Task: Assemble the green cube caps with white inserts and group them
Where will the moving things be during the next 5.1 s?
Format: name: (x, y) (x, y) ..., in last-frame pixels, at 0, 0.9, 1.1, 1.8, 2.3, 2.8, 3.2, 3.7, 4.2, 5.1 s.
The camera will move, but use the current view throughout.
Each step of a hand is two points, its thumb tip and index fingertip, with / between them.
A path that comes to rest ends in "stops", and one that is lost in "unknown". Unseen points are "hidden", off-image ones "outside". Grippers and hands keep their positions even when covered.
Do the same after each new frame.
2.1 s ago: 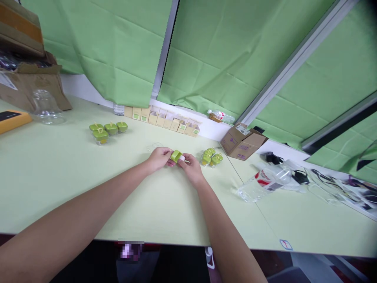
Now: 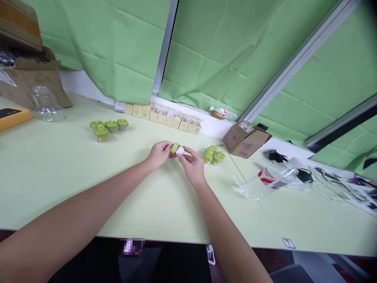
green cube cap: (175, 149) (176, 149) (176, 149) (176, 147) (176, 146) (178, 147) (175, 148) (178, 155) (184, 163) (178, 156)
white insert: (180, 151) (180, 152) (180, 151) (179, 148) (179, 149) (180, 150) (178, 151) (180, 161) hidden hidden
left hand: (174, 145)/(175, 148) (174, 146)/(176, 149) (175, 146)/(176, 150) (176, 140)/(179, 144) (176, 142)/(178, 145) (178, 143)/(179, 146) (179, 145)/(177, 146) (184, 157)/(182, 155) (189, 169)/(189, 165) (181, 161)/(186, 152)
right hand: (178, 154)/(182, 147) (177, 156)/(181, 147) (178, 156)/(180, 146) (179, 155)/(181, 144) (182, 151)/(186, 147) (184, 152)/(182, 153) (182, 152)/(181, 152) (184, 153)/(181, 149) (194, 147)/(182, 150) (178, 154)/(176, 154)

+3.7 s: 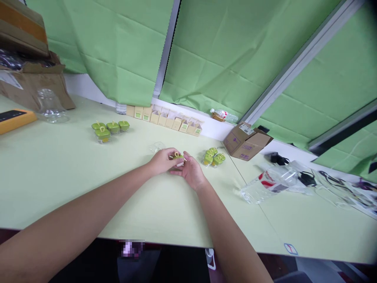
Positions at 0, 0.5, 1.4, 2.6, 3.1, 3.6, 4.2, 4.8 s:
green cube cap: (178, 156) (183, 164) (178, 158) (180, 161) (186, 155) (177, 160) stops
small clear plastic cup: (156, 147) (156, 147) (156, 147) (156, 147) (172, 157) (179, 165) (175, 165) (182, 168)
left hand: (184, 159)/(182, 157) (188, 171)/(188, 167) (180, 163)/(185, 154) (183, 169)/(187, 145) (173, 164)/(173, 151) (181, 169)/(180, 161) (178, 166)/(179, 160) (180, 163)/(184, 155)
right hand: (184, 155)/(181, 151) (194, 149)/(182, 152) (177, 156)/(176, 156) (183, 154)/(179, 154) (190, 150)/(185, 148) (180, 154)/(175, 153) (178, 155)/(173, 154) (178, 157)/(175, 157)

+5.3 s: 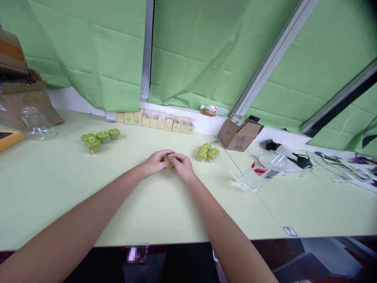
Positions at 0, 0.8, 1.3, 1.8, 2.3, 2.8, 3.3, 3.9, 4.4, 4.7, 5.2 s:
green cube cap: (168, 159) (168, 159) (168, 159) (168, 160) (168, 160) (169, 161) (168, 161) (168, 158) (172, 157) (172, 157) (210, 153)
left hand: (175, 161)/(177, 154) (173, 159)/(178, 155) (173, 159)/(178, 155) (173, 159)/(178, 156) (173, 159)/(178, 156) (172, 160)/(177, 156) (173, 160)/(178, 156) (172, 158)/(173, 152) (148, 152)/(147, 145) (156, 154)/(154, 148) (162, 160)/(163, 155)
right hand: (170, 157)/(167, 157) (169, 156)/(168, 157) (169, 156)/(167, 157) (169, 156)/(167, 157) (169, 157)/(167, 157) (169, 157)/(168, 157) (169, 156)/(168, 157) (170, 156)/(168, 156) (174, 154)/(173, 156) (175, 153)/(173, 155) (213, 148)/(209, 147)

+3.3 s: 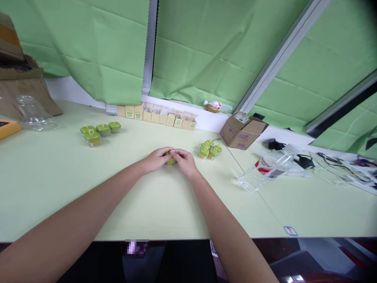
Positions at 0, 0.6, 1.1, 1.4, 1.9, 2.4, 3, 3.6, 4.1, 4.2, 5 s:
green cube cap: (171, 156) (170, 154) (174, 153) (175, 153) (214, 150) (214, 151) (212, 153) stops
small clear plastic cup: (171, 162) (171, 161) (173, 159) (174, 159) hidden hidden hidden (208, 160) stops
green cube cap: (92, 136) (92, 136) (92, 136) (92, 136) (92, 136) (92, 136) (116, 132) (170, 158) (192, 151) (187, 151) (168, 158)
small clear plastic cup: (94, 142) (94, 142) (94, 142) (94, 142) (94, 142) (94, 142) (132, 153) (169, 164) (164, 151) (156, 147) (146, 143)
white insert: hidden hidden hidden hidden hidden hidden hidden hidden (189, 156) (184, 156) (179, 158)
left hand: (175, 156)/(180, 152) (174, 154)/(176, 148) (149, 147)/(148, 140) (157, 149)/(156, 144) (163, 156)/(164, 151) (153, 139)/(152, 134) (138, 141)/(136, 129) (175, 168)/(174, 138) (165, 156)/(167, 143) (160, 151)/(161, 140) (170, 161)/(183, 155)
right hand: (171, 152)/(169, 153) (172, 152)/(170, 152) (176, 150)/(174, 151) (177, 149)/(175, 151) (216, 145)/(213, 144) (214, 151)/(213, 149) (197, 147)/(194, 144) (171, 155)/(169, 155) (192, 144)/(192, 147) (186, 147)/(188, 149) (171, 155)/(170, 155)

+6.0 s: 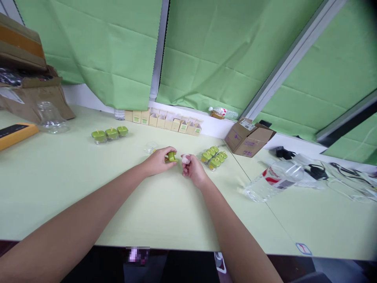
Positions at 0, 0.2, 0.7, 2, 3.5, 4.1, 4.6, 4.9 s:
green cube cap: (172, 156) (169, 156) (170, 153) (171, 151) (170, 150) (170, 149) (178, 155) (179, 157)
white insert: (185, 160) (184, 156) (180, 153) (180, 154) (183, 153) (179, 155) hidden hidden
left hand: (176, 163)/(178, 155) (174, 161)/(172, 155) (174, 157)/(170, 151) (176, 156)/(173, 148) (174, 156)/(172, 147) (174, 155)/(172, 145) (178, 159)/(186, 149) (179, 161)/(188, 151)
right hand: (186, 157)/(183, 158) (182, 156)/(182, 156) (178, 153)/(178, 155) (177, 153)/(177, 155) (180, 156)/(184, 148) (178, 158)/(179, 150) (181, 152)/(178, 151) (181, 155)/(179, 154)

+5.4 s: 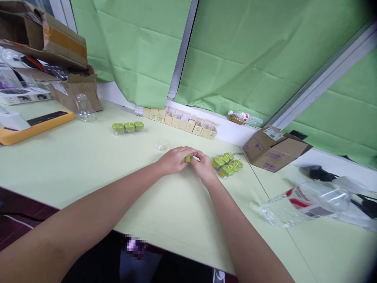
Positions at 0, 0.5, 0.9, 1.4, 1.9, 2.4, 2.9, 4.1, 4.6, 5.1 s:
green cube cap: (188, 158) (186, 153) (178, 149) (176, 152) (177, 154) (177, 154) (178, 155) (177, 154) (179, 155) (185, 156)
left hand: (186, 162)/(198, 154) (189, 158)/(193, 147) (181, 155)/(183, 145) (179, 158)/(181, 150) (180, 160)/(181, 149) (181, 160)/(182, 150) (181, 160)/(182, 150) (181, 160)/(182, 150) (182, 161)/(183, 154) (184, 160)/(194, 151)

